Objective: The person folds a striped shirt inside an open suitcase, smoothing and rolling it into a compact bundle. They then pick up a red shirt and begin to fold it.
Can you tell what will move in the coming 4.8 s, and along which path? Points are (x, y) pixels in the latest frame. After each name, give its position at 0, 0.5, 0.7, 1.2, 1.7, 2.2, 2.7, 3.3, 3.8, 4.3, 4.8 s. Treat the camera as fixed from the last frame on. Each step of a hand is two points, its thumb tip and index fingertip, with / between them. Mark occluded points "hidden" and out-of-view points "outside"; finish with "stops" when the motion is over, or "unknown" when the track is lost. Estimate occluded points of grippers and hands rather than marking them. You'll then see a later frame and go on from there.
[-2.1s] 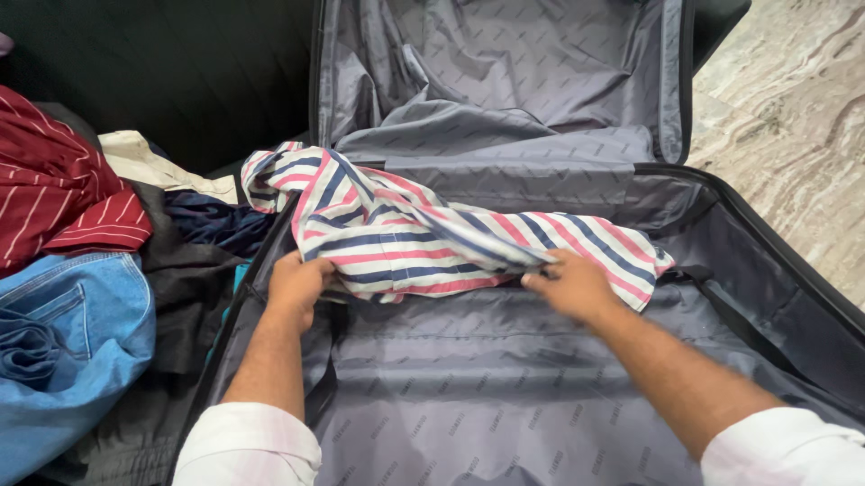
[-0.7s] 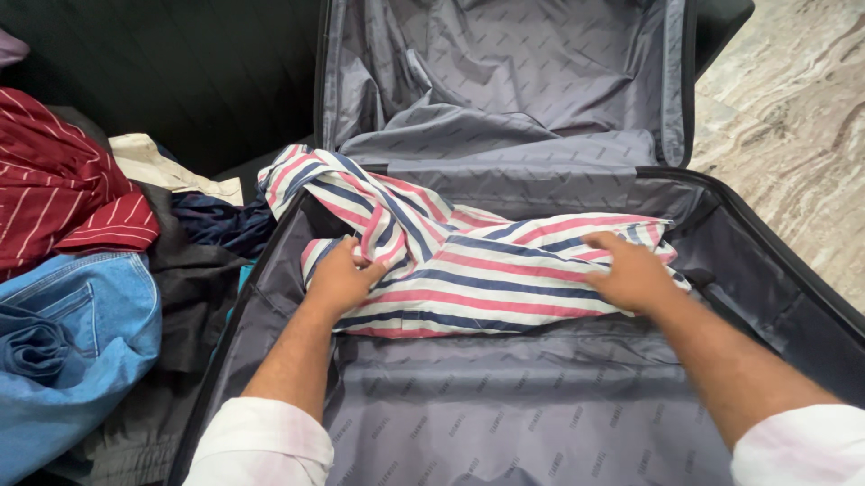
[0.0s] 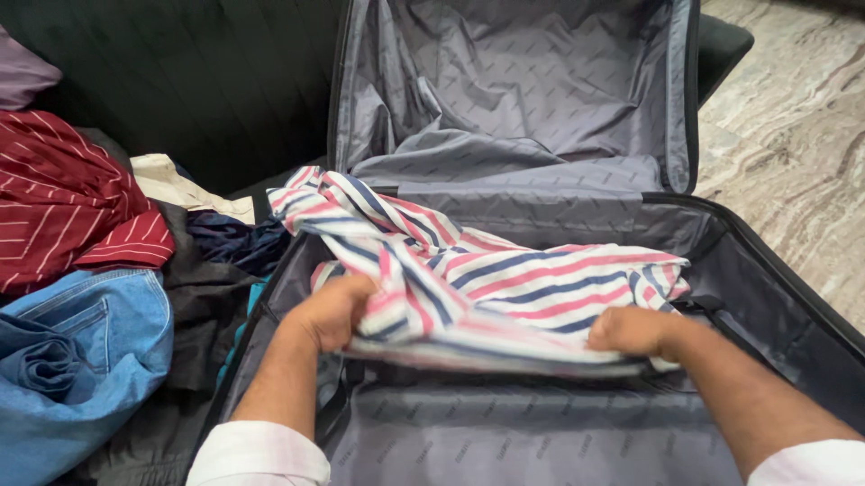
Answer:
pink, navy and white striped shirt: (473, 290) (481, 300) (482, 303) (493, 296) (495, 326) (495, 324) (500, 297) (495, 314) (494, 308) (495, 327) (495, 323)
left hand: (376, 289)/(391, 291) (378, 257)/(363, 243) (387, 262)/(371, 250) (477, 261)/(490, 244) (379, 281)/(361, 265) (354, 307)/(305, 291) (312, 279)/(301, 264) (422, 337)/(423, 297) (405, 360)/(397, 361) (407, 350)/(386, 373) (340, 358)/(329, 314)
right hand: (586, 349)/(587, 358) (558, 326)/(578, 328) (529, 338)/(541, 331) (498, 424)/(477, 364) (533, 408)/(550, 411) (627, 320)/(669, 283) (725, 284)/(729, 283) (572, 344)/(573, 324) (606, 375)/(595, 363) (620, 348)/(630, 351) (684, 345)/(685, 306)

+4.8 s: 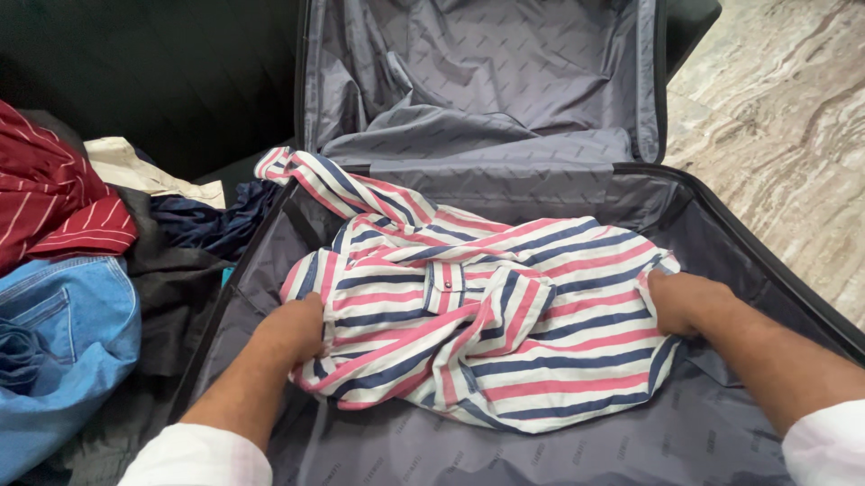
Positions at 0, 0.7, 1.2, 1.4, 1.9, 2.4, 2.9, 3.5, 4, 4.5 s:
pink, navy and white striped shirt: (480, 313) (478, 320) (481, 325) (486, 348) (490, 350) stops
left hand: (324, 355)/(311, 311) (417, 357)/(406, 338) (374, 443)/(380, 419) (383, 473)/(392, 453) (353, 302)/(335, 290) (328, 326)/(309, 311) (300, 319)/(304, 321) (455, 384)/(446, 370) (442, 382)/(431, 372) (464, 394)/(449, 370)
right hand: (665, 327)/(665, 289) (579, 335)/(583, 308) (609, 383)/(599, 365) (636, 420)/(625, 399) (616, 309)/(633, 288) (654, 341)/(658, 305) (721, 363)/(722, 346) (523, 349)/(513, 313) (614, 389)/(601, 390) (547, 339)/(540, 334)

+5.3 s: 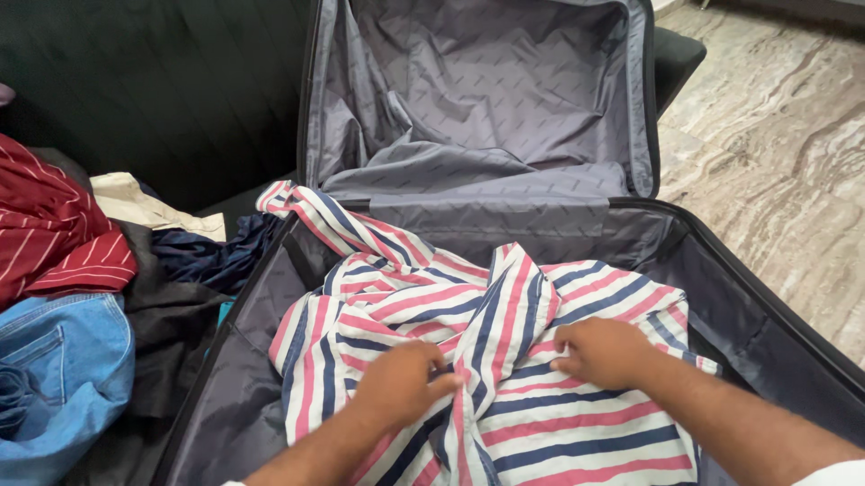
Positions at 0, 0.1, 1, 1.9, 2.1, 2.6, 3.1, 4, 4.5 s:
pink, navy and white striped shirt: (487, 367) (484, 367) (484, 368) (485, 369) (486, 369) (486, 367) (482, 370) (483, 385) (503, 387)
left hand: (458, 385)/(438, 374) (479, 402)/(453, 391) (447, 413)/(440, 375) (413, 382)/(399, 347) (460, 410)/(461, 374) outside (381, 483)/(384, 451) (317, 466)/(327, 459) (401, 317)/(396, 297)
right hand: (556, 367)/(561, 349) (547, 374)/(545, 350) (581, 358)/(582, 343) (582, 347)/(598, 313) (575, 350)/(585, 311) (604, 271)/(596, 265) (582, 411)/(596, 384) outside (636, 325)/(617, 293)

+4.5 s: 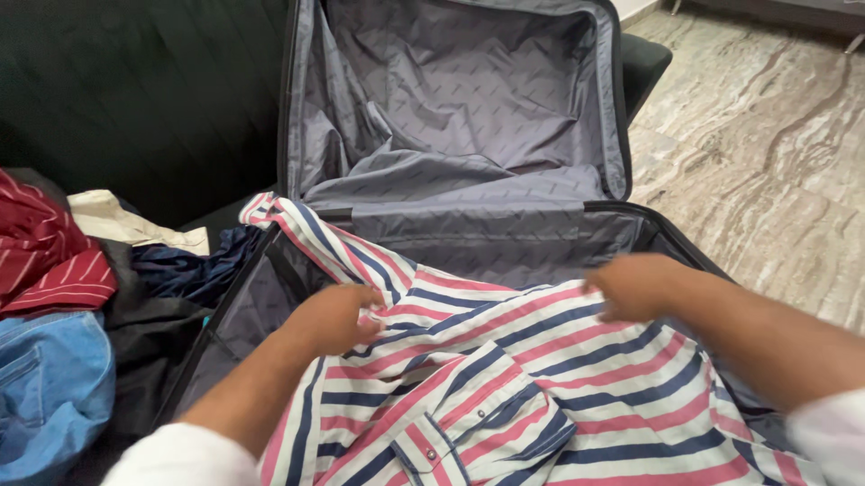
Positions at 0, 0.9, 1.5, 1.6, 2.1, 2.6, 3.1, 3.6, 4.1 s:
pink, navy and white striped shirt: (487, 392) (472, 385) (465, 383) (468, 383) (469, 373) (474, 373) stops
left hand: (382, 328)/(377, 309) (369, 305)/(357, 287) (368, 323)/(364, 317) (365, 313)/(360, 314) (357, 311)/(338, 293) (309, 298)/(297, 303) (303, 279)/(284, 269) (315, 313)/(289, 306) (318, 309)/(297, 285)
right hand: (611, 323)/(591, 292) (609, 329)/(613, 321) (602, 314)/(604, 317) (617, 284)/(611, 292) (600, 286)/(625, 270) (624, 294)/(628, 300) (608, 276)/(623, 232) (602, 305)/(605, 312) (616, 279)/(623, 261)

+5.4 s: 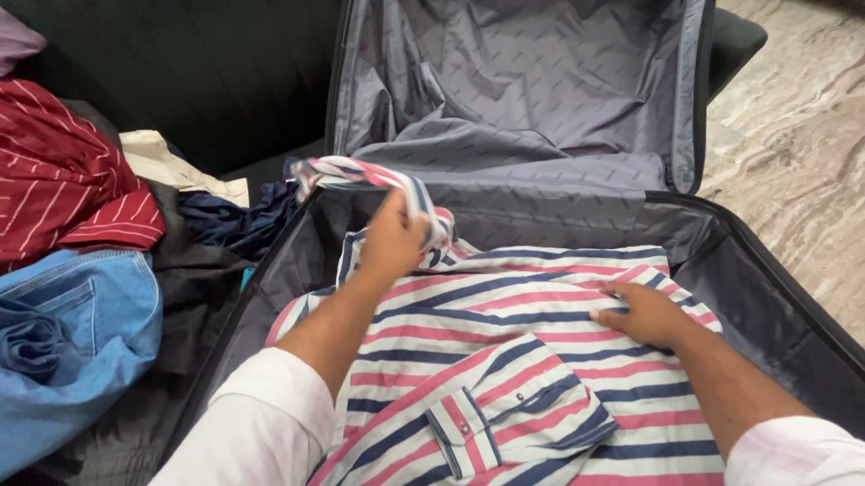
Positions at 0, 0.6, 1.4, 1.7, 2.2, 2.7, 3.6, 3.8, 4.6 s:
left hand: (425, 219)/(419, 201) (428, 309)/(424, 264) (367, 278)/(359, 263) (369, 294)/(375, 281) (381, 274)/(378, 251) (356, 260)/(362, 256) (412, 301)/(429, 283) (464, 364)/(483, 327) (465, 362)/(477, 345)
right hand: (591, 317)/(600, 285) (540, 268)/(534, 266) (660, 292)/(702, 255) (592, 293)/(601, 265) (592, 291)/(593, 276) (610, 317)/(604, 295) (676, 301)/(707, 308) (677, 314)/(701, 318) (610, 335)/(628, 308)

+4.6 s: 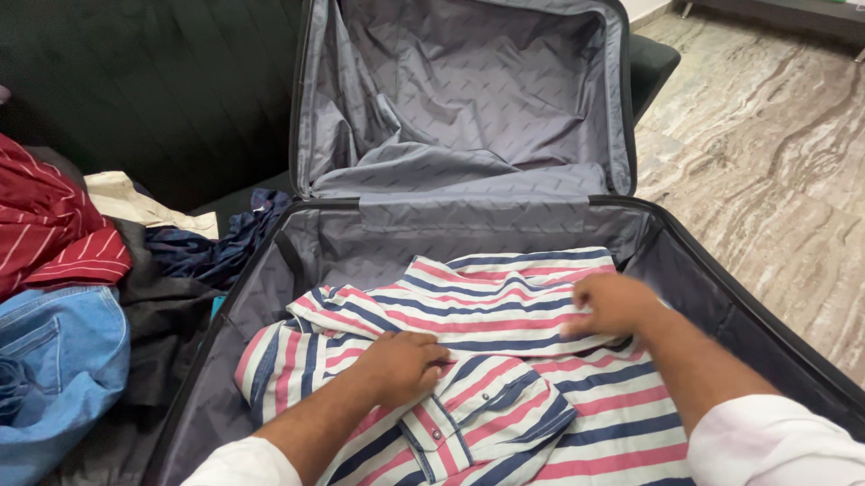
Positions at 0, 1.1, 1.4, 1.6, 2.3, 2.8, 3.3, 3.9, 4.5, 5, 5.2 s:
pink, navy and white striped shirt: (480, 371) (476, 368) (477, 368) (477, 368) (476, 366) (478, 369) (481, 369) (478, 374) (484, 369) (479, 352) (478, 349)
left hand: (434, 372)/(446, 355) (398, 333)/(395, 319) (397, 352)/(392, 337) (405, 342)/(379, 331) (318, 285)/(293, 269) (298, 322)/(291, 317) (276, 287)/(264, 284) (389, 336)/(378, 284) (370, 318)/(356, 290) (363, 274)/(361, 259) (364, 274)/(354, 262)
right hand: (568, 334)/(582, 308) (556, 265)/(549, 270) (587, 340)/(587, 334) (543, 286)/(575, 309) (571, 318)/(582, 317) (616, 306)/(643, 305) (652, 318)/(665, 309) (579, 305)/(583, 260) (627, 306)/(636, 299) (591, 267)/(592, 245) (578, 273)/(579, 240)

